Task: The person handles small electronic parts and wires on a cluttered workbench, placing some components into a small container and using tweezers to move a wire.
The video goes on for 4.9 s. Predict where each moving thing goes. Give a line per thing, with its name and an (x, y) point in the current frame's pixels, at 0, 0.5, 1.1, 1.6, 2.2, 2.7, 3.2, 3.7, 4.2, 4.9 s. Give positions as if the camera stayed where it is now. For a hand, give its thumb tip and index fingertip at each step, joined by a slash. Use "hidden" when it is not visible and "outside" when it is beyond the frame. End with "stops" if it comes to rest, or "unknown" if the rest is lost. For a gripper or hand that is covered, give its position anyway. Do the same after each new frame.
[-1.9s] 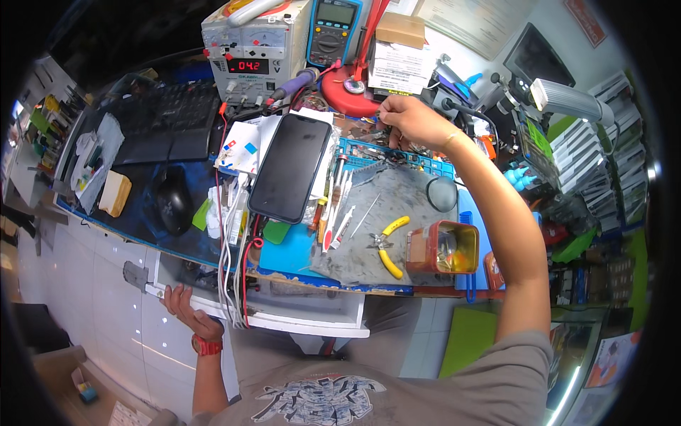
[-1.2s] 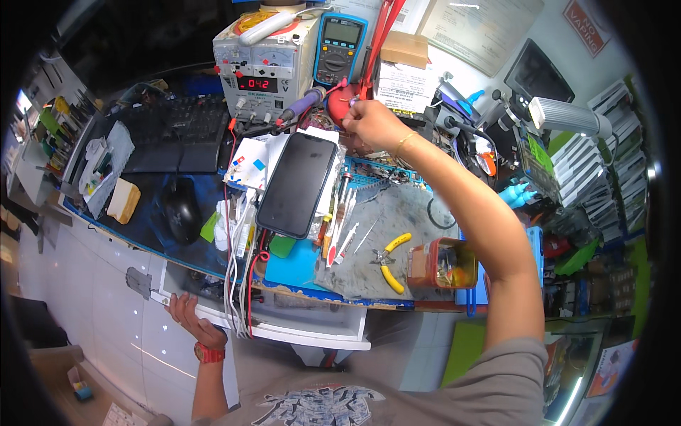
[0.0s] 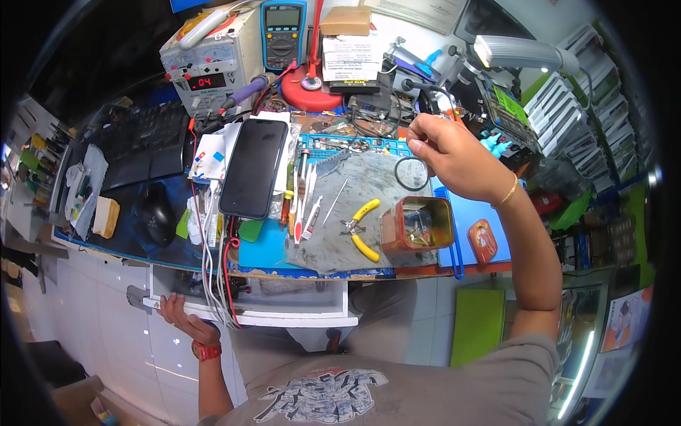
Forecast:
right hand: (412, 141)/(417, 145) (373, 143)/(369, 134) (353, 142)/(354, 136) (355, 128)/(347, 126) (351, 129)/(354, 129) (342, 134)/(345, 130) (324, 117)/(334, 111) (338, 117)/(329, 117) (389, 118)/(384, 117) (369, 120)/(373, 118)

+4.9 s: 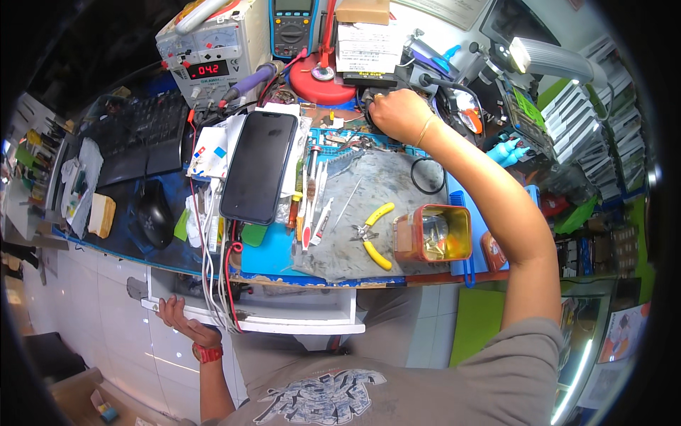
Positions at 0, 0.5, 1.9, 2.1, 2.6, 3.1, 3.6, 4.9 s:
right hand: (382, 115)/(386, 113) (387, 114)/(390, 113) (365, 92)/(409, 78) (366, 92)/(411, 77) (368, 93)/(412, 76) (397, 123)/(386, 119) stops

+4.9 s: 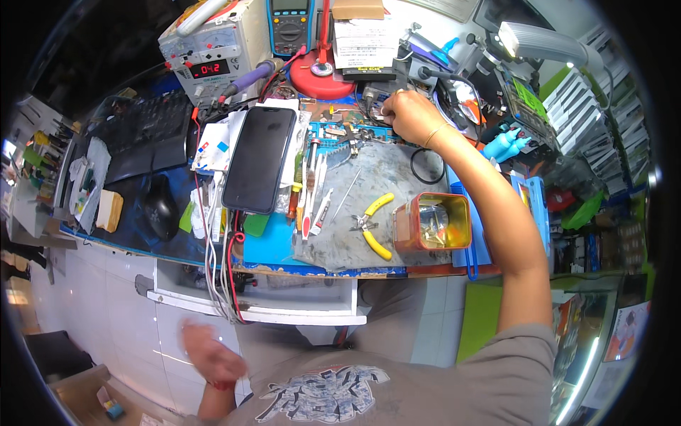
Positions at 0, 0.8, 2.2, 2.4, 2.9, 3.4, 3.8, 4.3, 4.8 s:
left hand: (224, 350)/(220, 339) (387, 355)/(397, 362) (419, 309)/(433, 321) (416, 314)/(434, 328) (391, 335)/(397, 331) (390, 339)/(392, 333) (392, 340)/(394, 333) (394, 337)/(401, 328) (393, 343)/(399, 335)
right hand: (390, 116)/(387, 114) (384, 116)/(385, 110) (93, 162)/(98, 154) (83, 141)/(91, 131) (447, 143)/(447, 134) (395, 122)/(385, 121) (401, 118)/(393, 112) (382, 118)/(390, 118) (391, 118)/(393, 120)

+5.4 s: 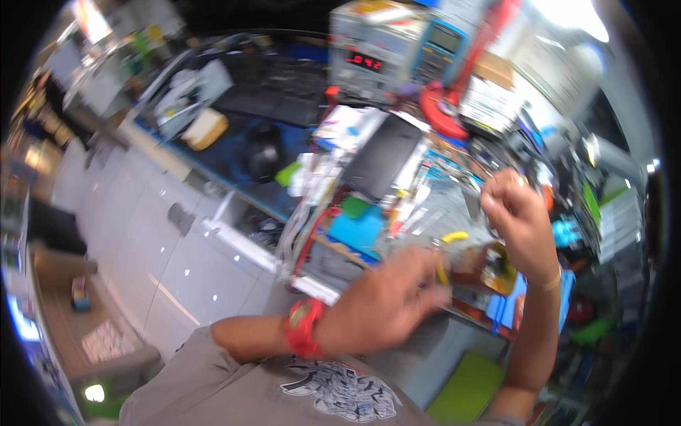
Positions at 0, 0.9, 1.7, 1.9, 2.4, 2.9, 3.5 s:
left hand: (442, 297)/(438, 269) (153, 72)/(149, 69) (498, 337)/(515, 361) (407, 383)/(409, 376) (397, 365)/(399, 362) (377, 341)/(379, 334) (379, 353)/(383, 347)
right hand: (484, 202)/(484, 206) (527, 217)/(528, 204) (505, 190)/(499, 182) (506, 189)/(496, 181) (503, 186)/(500, 182) (487, 183)/(490, 180) (491, 197)/(493, 196)

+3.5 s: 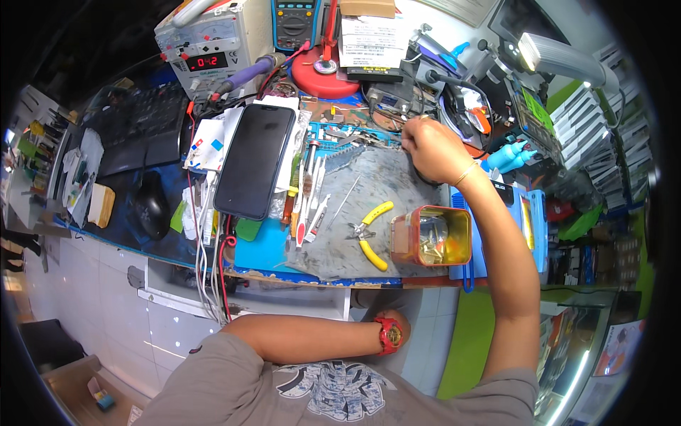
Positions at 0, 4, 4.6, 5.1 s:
metal tweezers: (385, 136) (358, 125) (351, 119) (348, 116)
right hand: (409, 146)/(412, 143) (383, 145)/(378, 138) (377, 147)/(372, 141) (366, 139)/(355, 131)

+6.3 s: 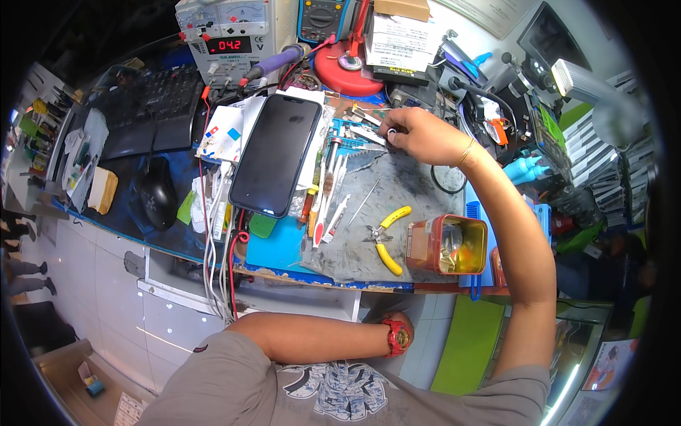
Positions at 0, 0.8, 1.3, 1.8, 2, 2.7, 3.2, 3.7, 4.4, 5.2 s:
small round silver component: (392, 132) (571, 172) (568, 161) hidden hidden hidden hidden hidden hidden hidden
left hand: (381, 338)/(389, 329) (389, 336)/(389, 329) (386, 335)/(385, 329) (385, 337)/(389, 331) (380, 339)/(386, 332) (379, 346)/(387, 333) (388, 335)/(388, 332) (382, 338)/(383, 335) (385, 344)/(390, 339) (410, 344)/(415, 338)
right hand: (392, 138)/(386, 135) (569, 172)/(570, 162) (573, 156)/(572, 152) (549, 174)/(549, 170) (492, 200)/(490, 192) (455, 155)/(440, 138) (451, 139)/(448, 134) (444, 136)/(447, 137) (459, 121)/(467, 121) (274, 299)/(266, 284)

